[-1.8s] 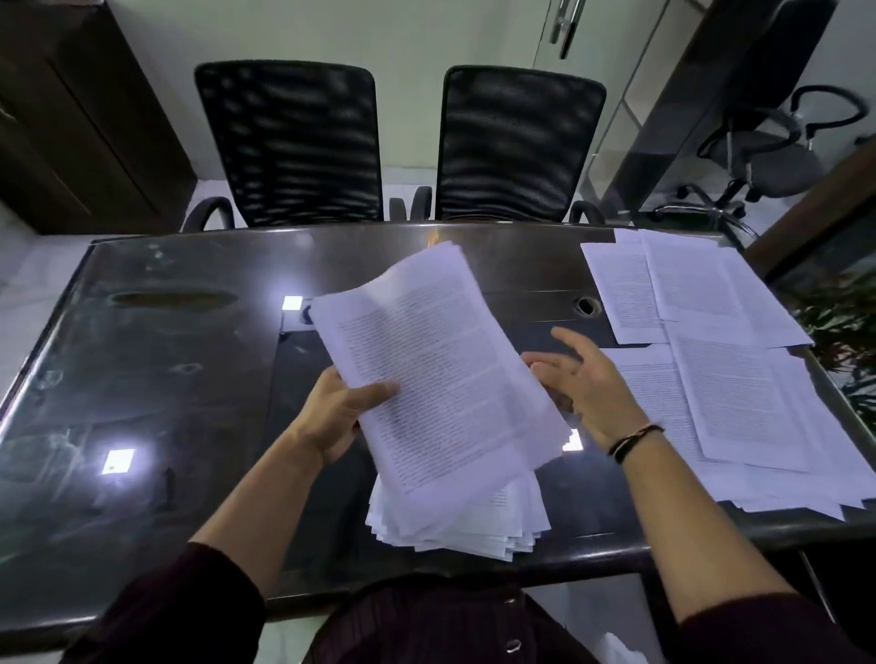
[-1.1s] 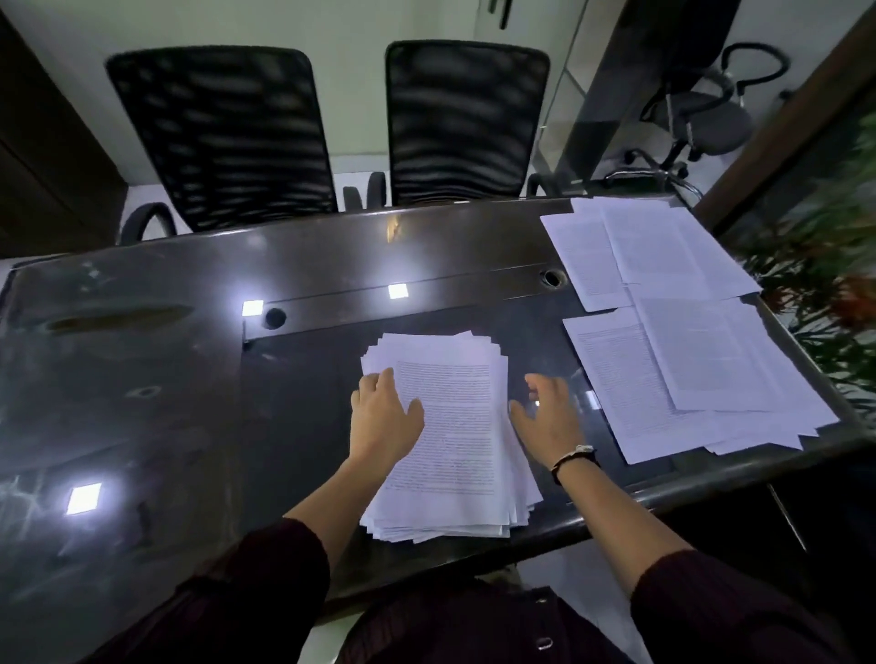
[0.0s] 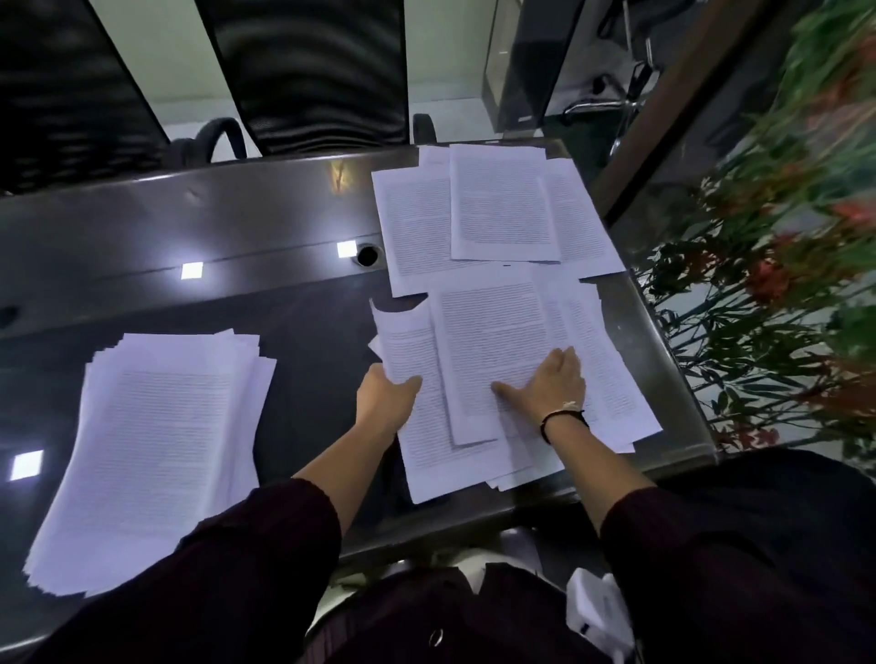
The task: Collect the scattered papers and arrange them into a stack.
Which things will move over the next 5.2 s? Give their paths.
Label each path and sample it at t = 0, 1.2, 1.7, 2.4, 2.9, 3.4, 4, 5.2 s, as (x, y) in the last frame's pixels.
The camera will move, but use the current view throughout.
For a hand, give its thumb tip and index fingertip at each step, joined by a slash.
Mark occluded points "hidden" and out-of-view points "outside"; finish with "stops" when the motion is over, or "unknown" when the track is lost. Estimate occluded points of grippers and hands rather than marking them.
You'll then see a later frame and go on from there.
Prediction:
bunch of printed sheets: (472, 376) (518, 364) (485, 401) (488, 399) (450, 392) (435, 396) (448, 404) (430, 425)
left hand: (414, 377)/(411, 377) (400, 353)/(395, 342) (451, 372)/(428, 360) (446, 379)/(430, 368) (403, 376)/(397, 367) (395, 385)/(392, 376) (394, 386)/(384, 379) (396, 388)/(398, 390)
right hand: (493, 383)/(563, 351) (602, 360)/(602, 366) (499, 390)/(525, 377) (507, 361)/(510, 371) (514, 353)/(517, 364) (542, 349)/(566, 349) (587, 341)/(591, 346) (386, 335)/(378, 293)

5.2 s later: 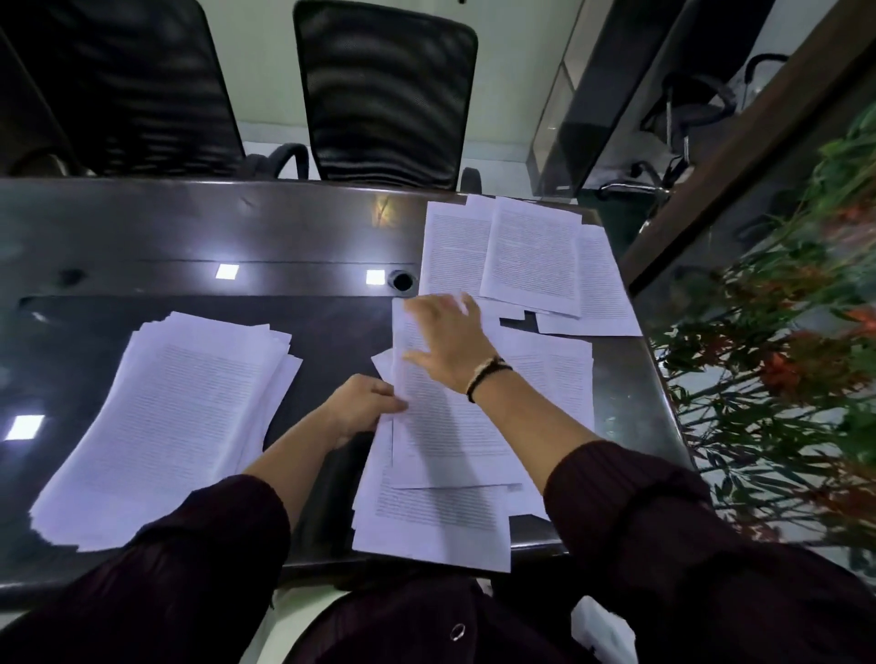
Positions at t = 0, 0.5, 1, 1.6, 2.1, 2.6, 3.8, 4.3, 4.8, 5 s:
bunch of printed sheets: (441, 438) (441, 432) (450, 416) (389, 420) (384, 465) (384, 465) (384, 465) (328, 453) (285, 401) (224, 324)
left hand: (409, 406)/(410, 409) (400, 422)/(397, 432) (399, 394)/(395, 410) (351, 407)/(313, 374) (468, 367)/(442, 274) (363, 336)/(359, 343) (367, 401)/(359, 389) (326, 458)/(284, 444) (316, 407)/(316, 391) (280, 350)/(283, 337)
right hand: (410, 354)/(410, 315) (479, 403)/(518, 398) (501, 417)/(506, 419) (516, 422)/(532, 429) (559, 338)/(551, 331) (525, 377)/(564, 381) (460, 379)/(454, 370) (377, 435)/(409, 424) (378, 385)/(380, 367) (385, 344)/(389, 338)

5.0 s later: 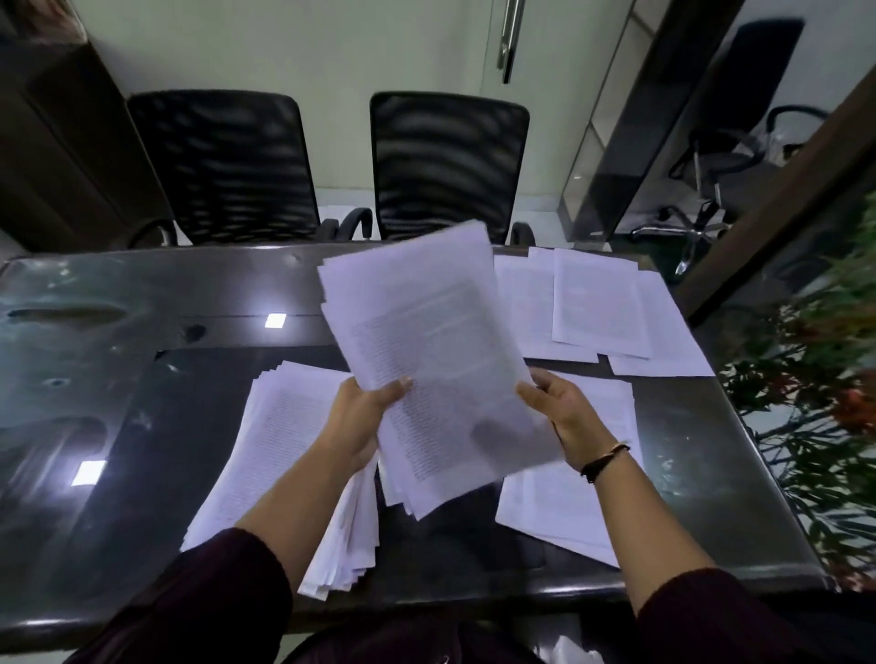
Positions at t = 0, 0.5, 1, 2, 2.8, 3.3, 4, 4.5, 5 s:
bunch of printed sheets: (435, 367) (381, 303) (380, 344) (345, 369) (285, 439) (301, 467) hidden hidden hidden
thin bunch of printed sheets: (575, 472) (575, 472) (575, 472) (575, 472) (575, 472) (575, 472) (574, 457) (599, 382) (633, 316)
left hand: (410, 388)/(408, 376) (307, 289)/(289, 275) (286, 309)/(254, 265) (312, 372)/(312, 360) (221, 419)/(229, 404) (272, 410)/(260, 386) (550, 435)/(522, 422) (567, 363)/(557, 362) (580, 310)/(554, 306)
right hand: (515, 381)/(504, 376) (470, 376)/(472, 348) (469, 380)/(467, 355) (408, 396)/(410, 375) (352, 429)/(365, 414) (392, 466)/(400, 460) (601, 453)/(639, 456) (638, 376)/(635, 375) (670, 316)/(666, 317)

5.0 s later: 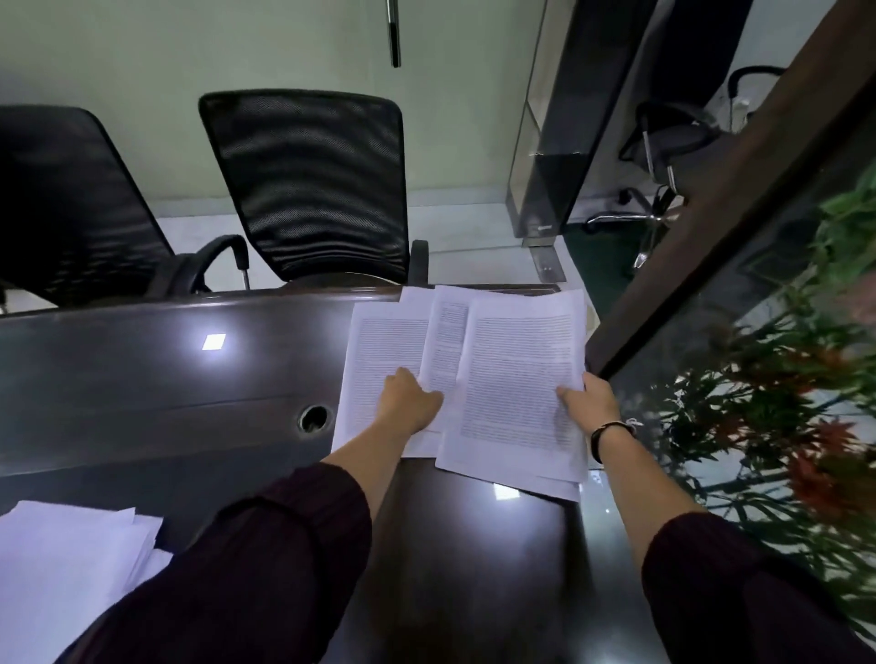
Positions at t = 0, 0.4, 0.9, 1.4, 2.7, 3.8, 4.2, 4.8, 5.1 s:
thin bunch of printed sheets: (517, 390) (516, 397) (516, 402) (513, 417) (534, 376) (486, 398) (436, 412) (17, 529) outside
printed paper sheet: (449, 342) (457, 326) (435, 331) (405, 254) hidden hidden hidden hidden hidden
left hand: (440, 394)/(414, 385) (452, 386)/(436, 392) (403, 354)/(394, 352) (362, 268)/(315, 219) (449, 358)/(425, 358) (453, 388)/(435, 377) (403, 430)/(371, 378) (79, 545)/(84, 485) outside
right hand: (561, 392)/(559, 390) (558, 391)/(559, 392) (547, 390)/(567, 379) (478, 261)/(493, 268) (550, 379)/(556, 374) (525, 392)/(521, 381) (481, 384)/(481, 363) (213, 640)/(251, 543) outside/(160, 643)

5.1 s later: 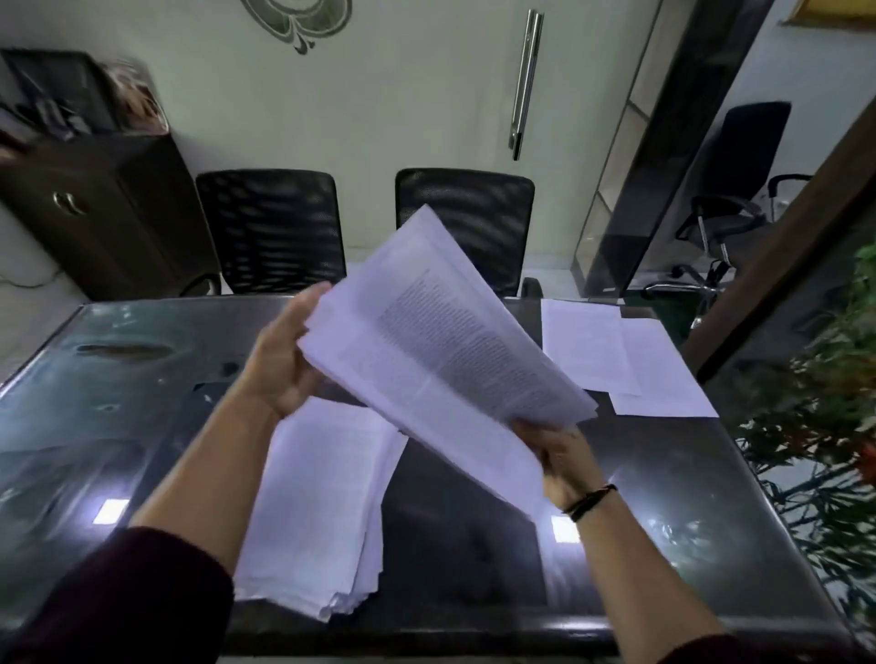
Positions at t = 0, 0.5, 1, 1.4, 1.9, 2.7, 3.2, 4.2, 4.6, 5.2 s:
thin bunch of printed sheets: (445, 363) (419, 454) (395, 488) (330, 495) (283, 488) hidden hidden hidden hidden hidden
pair of printed sheets: (623, 359) (623, 359) (623, 359) (623, 359) (623, 359) (623, 359) (597, 368) (593, 397) (603, 429) (582, 422)
left hand: (328, 293)/(342, 296) (344, 414)/(346, 404) (340, 482)/(347, 476) (294, 493)/(299, 469) (261, 439)/(268, 410) (431, 389)/(435, 387) (551, 362)/(533, 359) (586, 381)/(545, 376) (582, 437)/(546, 425) (576, 418)/(569, 415)
right hand: (506, 429)/(508, 404) (489, 471)/(494, 447) (460, 504)/(457, 483) (383, 480)/(391, 451) (342, 464)/(357, 453) (518, 418)/(519, 410) (668, 377)/(685, 389) (651, 396)/(647, 390) (664, 432)/(659, 432) (655, 429)/(650, 423)

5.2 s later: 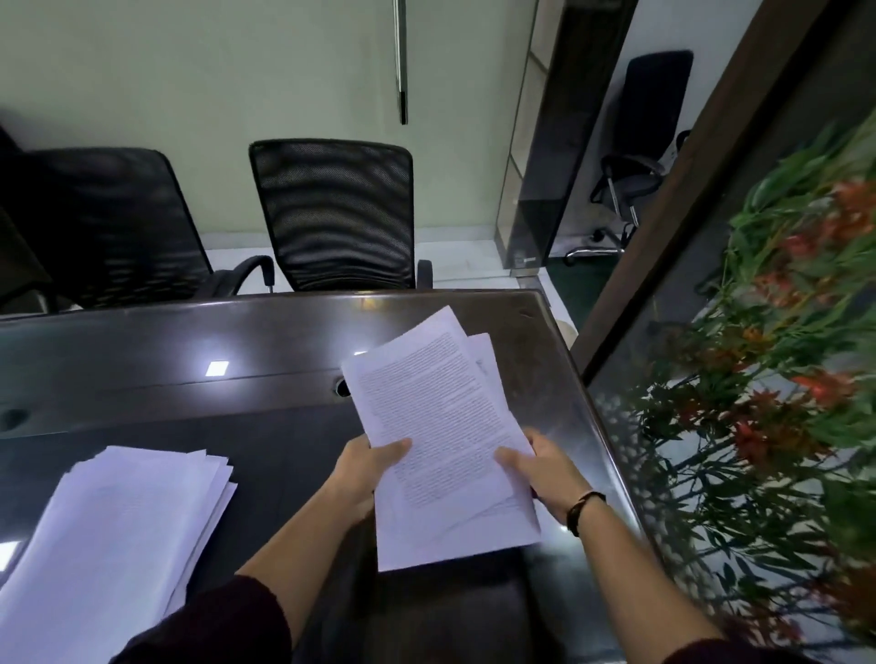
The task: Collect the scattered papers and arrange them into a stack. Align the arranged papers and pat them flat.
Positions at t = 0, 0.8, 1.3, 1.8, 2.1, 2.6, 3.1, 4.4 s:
thick stack of printed papers: (116, 548) (116, 548) (116, 548) (116, 548) (152, 569) (108, 484) (82, 482) (27, 528)
pair of printed sheets: (441, 438) (244, 579) (99, 625) (92, 585) hidden hidden hidden hidden
left hand: (412, 449)/(411, 441) (177, 588)/(199, 548) (18, 620)/(9, 617) (24, 576)/(7, 564) (46, 566)/(43, 561) outside outside outside
right hand: (500, 453)/(499, 443) (298, 565)/(305, 547) (171, 592)/(169, 591) (121, 588)/(208, 563) (100, 565)/(190, 548) (15, 530)/(46, 476) (4, 517)/outside outside

